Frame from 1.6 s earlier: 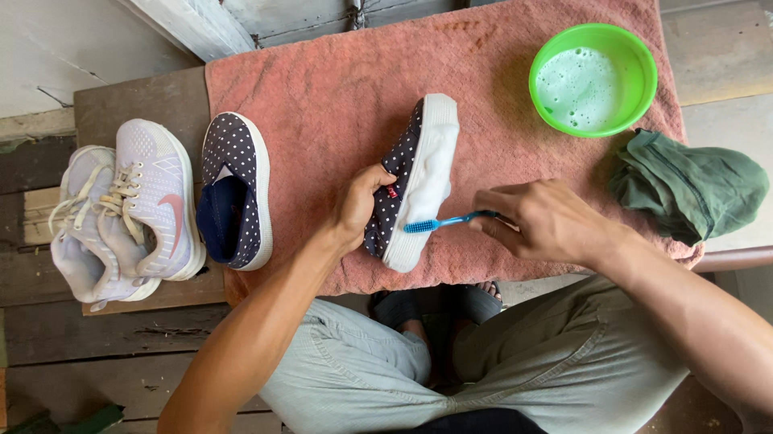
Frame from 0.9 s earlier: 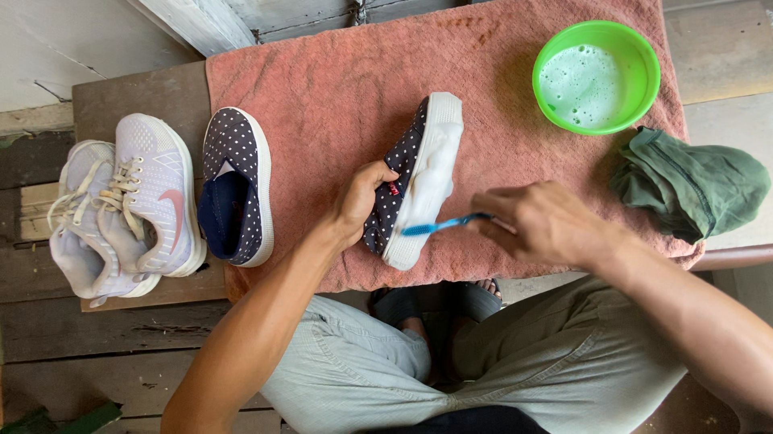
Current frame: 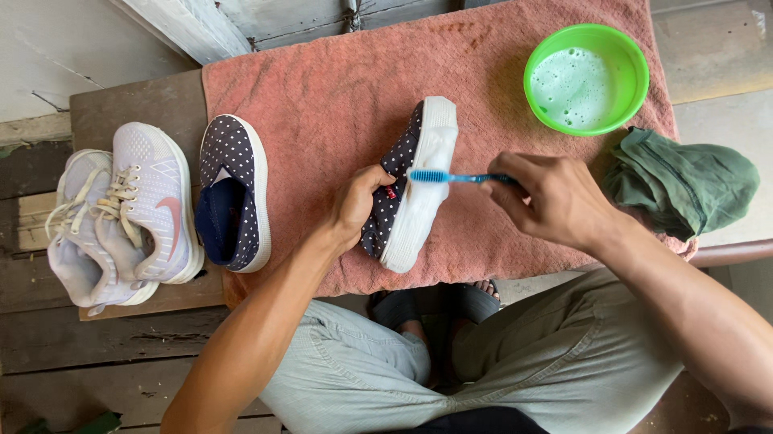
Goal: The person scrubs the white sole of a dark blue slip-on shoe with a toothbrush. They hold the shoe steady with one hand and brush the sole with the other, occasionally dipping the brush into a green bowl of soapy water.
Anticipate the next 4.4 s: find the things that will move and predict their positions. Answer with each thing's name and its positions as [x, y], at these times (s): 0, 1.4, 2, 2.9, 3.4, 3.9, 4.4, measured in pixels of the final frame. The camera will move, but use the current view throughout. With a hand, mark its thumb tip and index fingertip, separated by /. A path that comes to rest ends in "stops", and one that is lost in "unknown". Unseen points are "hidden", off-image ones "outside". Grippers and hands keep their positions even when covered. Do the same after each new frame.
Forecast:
dark blue polka-dot slip-on shoe: [409, 186] [407, 185] [406, 186] [397, 203] stops
blue toothbrush: [469, 178] [457, 215] [461, 201] [473, 176] [493, 142] [484, 154] [498, 135]
left hand: [396, 181]/[399, 181] [385, 181]/[391, 180] [387, 181]/[392, 182] [378, 198]/[385, 200] [380, 202]/[387, 204] stops
right hand: [487, 189]/[489, 180] [476, 218]/[471, 214] [478, 208]/[477, 200] [491, 184]/[492, 187] [508, 153]/[506, 150] [496, 163]/[496, 169] [510, 143]/[510, 155]

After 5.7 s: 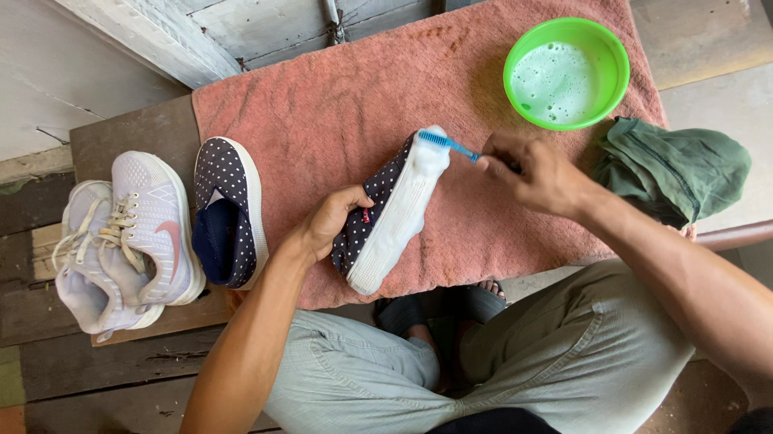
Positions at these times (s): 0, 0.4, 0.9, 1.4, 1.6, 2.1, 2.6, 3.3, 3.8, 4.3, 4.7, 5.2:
dark blue polka-dot slip-on shoe: [389, 211] [390, 211] [392, 212] [400, 196] [402, 197] [395, 186] [397, 194] [392, 204] [389, 208] [392, 209] [392, 205] [393, 199]
blue toothbrush: [471, 154] [472, 153] [457, 179] [474, 140] [462, 155] [443, 205] [453, 174] [462, 164] [471, 148] [466, 161] [476, 151] [448, 189]
left hand: [374, 211]/[381, 210] [375, 212]/[383, 209] [370, 205]/[377, 204] [368, 191]/[373, 187] [368, 190]/[375, 187] [359, 183]/[366, 182] [369, 188]/[372, 188] [370, 199]/[371, 198] [368, 200]/[371, 200] [373, 200]/[378, 199] [370, 194]/[376, 193] [370, 192]/[376, 191]
right hand: [482, 162]/[484, 171] [483, 163]/[484, 171] [474, 190]/[477, 188] [486, 151]/[486, 164] [473, 166]/[470, 180] [451, 210]/[453, 217] [469, 181]/[473, 182] [479, 175]/[477, 171] [481, 157]/[484, 160] [478, 167]/[478, 171] [491, 166]/[494, 159] [466, 195]/[468, 199]

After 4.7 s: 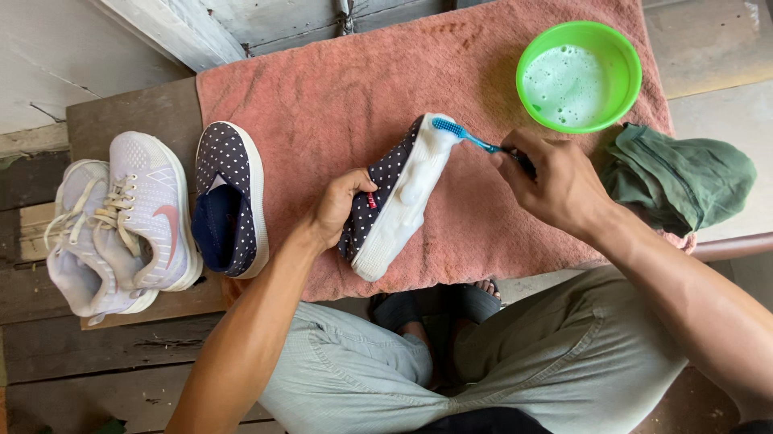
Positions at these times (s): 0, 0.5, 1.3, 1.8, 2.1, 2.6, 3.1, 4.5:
dark blue polka-dot slip-on shoe: [396, 198] [398, 191] [398, 177] [396, 176] [397, 175] [396, 175] [396, 175] [400, 191]
blue toothbrush: [486, 146] [456, 183] [448, 188] [436, 225] [438, 226] [440, 223] [450, 192] [473, 193]
left hand: [375, 186]/[381, 184] [375, 183]/[381, 183] [357, 170]/[362, 170] [363, 171]/[367, 172] [366, 171]/[370, 169] [363, 173]/[368, 170] [360, 171]/[364, 174] [376, 186]/[382, 183]
right hand: [500, 162]/[503, 155] [474, 190]/[475, 194] [468, 197]/[469, 195] [457, 228]/[449, 219] [459, 232]/[464, 228] [461, 228]/[457, 222] [471, 204]/[468, 198] [489, 198]/[492, 201]

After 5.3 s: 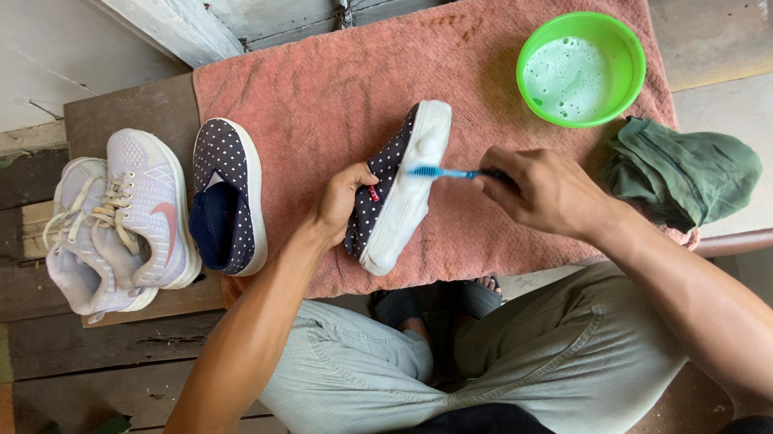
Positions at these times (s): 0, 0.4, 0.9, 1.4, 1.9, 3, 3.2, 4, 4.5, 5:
blue toothbrush: [464, 174] [470, 158] [482, 141] [478, 144] [480, 141] [480, 139] [474, 152] [482, 132] [483, 132] [483, 139]
right hand: [480, 182]/[484, 182] [489, 170]/[492, 164] [494, 149]/[500, 153] [491, 151]/[495, 160] [492, 149]/[496, 157] [492, 147]/[496, 154] [485, 159]/[491, 162] [495, 143]/[499, 146] [491, 135]/[495, 151] [494, 151]/[497, 153]

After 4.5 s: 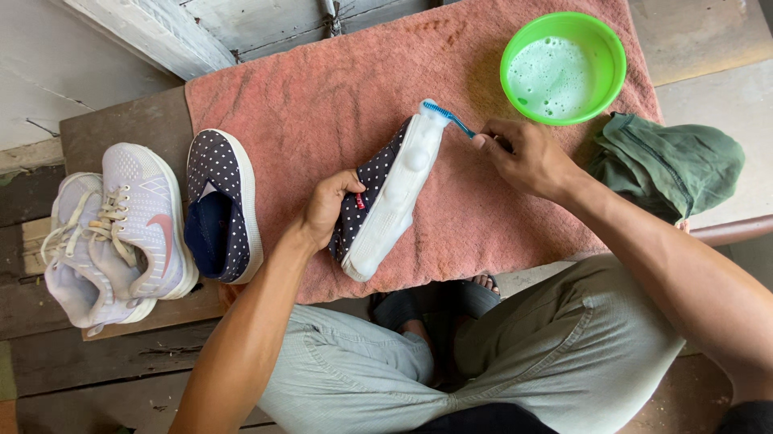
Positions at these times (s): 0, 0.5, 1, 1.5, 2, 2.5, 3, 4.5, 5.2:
dark blue polka-dot slip-on shoe: [385, 197] [385, 198] [385, 197] [385, 196] [386, 195] [388, 185] [386, 176] [363, 154] [356, 155]
blue toothbrush: [470, 133] [468, 140] [453, 161] [469, 138] [453, 156] [454, 151] [430, 200] [412, 202] [413, 214]
left hand: [361, 186]/[370, 183] [359, 184]/[365, 184] [363, 185]/[370, 183] [362, 185]/[367, 184] [362, 186]/[367, 184] [363, 178]/[365, 178] [353, 173]/[354, 173] [317, 163]/[325, 166] [313, 160]/[317, 165]
right hand: [478, 135]/[483, 151] [480, 151]/[483, 153] [467, 166]/[470, 171] [479, 148]/[484, 154] [463, 159]/[470, 166] [471, 161]/[473, 161] [448, 201]/[450, 199] [421, 217]/[431, 215] [426, 221]/[426, 213]

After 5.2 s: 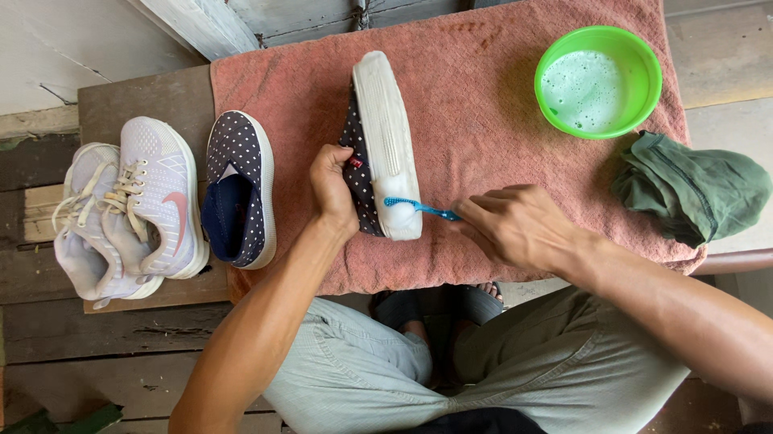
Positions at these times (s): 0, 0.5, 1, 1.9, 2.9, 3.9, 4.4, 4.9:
dark blue polka-dot slip-on shoe: [380, 149] [391, 160] [396, 164] [404, 171] [393, 159] [395, 158] [405, 171] [410, 176]
blue toothbrush: [442, 213] [453, 203] [461, 193] [476, 165] [458, 213] [458, 226] [474, 184] [485, 156]
left hand: [338, 151]/[341, 156] [366, 156]/[364, 163] [367, 158]/[364, 165] [379, 162]/[375, 169] [368, 156]/[365, 164] [372, 157]/[370, 169] [378, 162]/[377, 172] [382, 168]/[384, 173]
right hand: [455, 222]/[455, 214] [473, 208]/[471, 202] [479, 198]/[481, 191] [490, 168]/[497, 167] [469, 217]/[476, 210] [470, 228]/[479, 226] [485, 192]/[496, 188] [501, 166]/[511, 164]

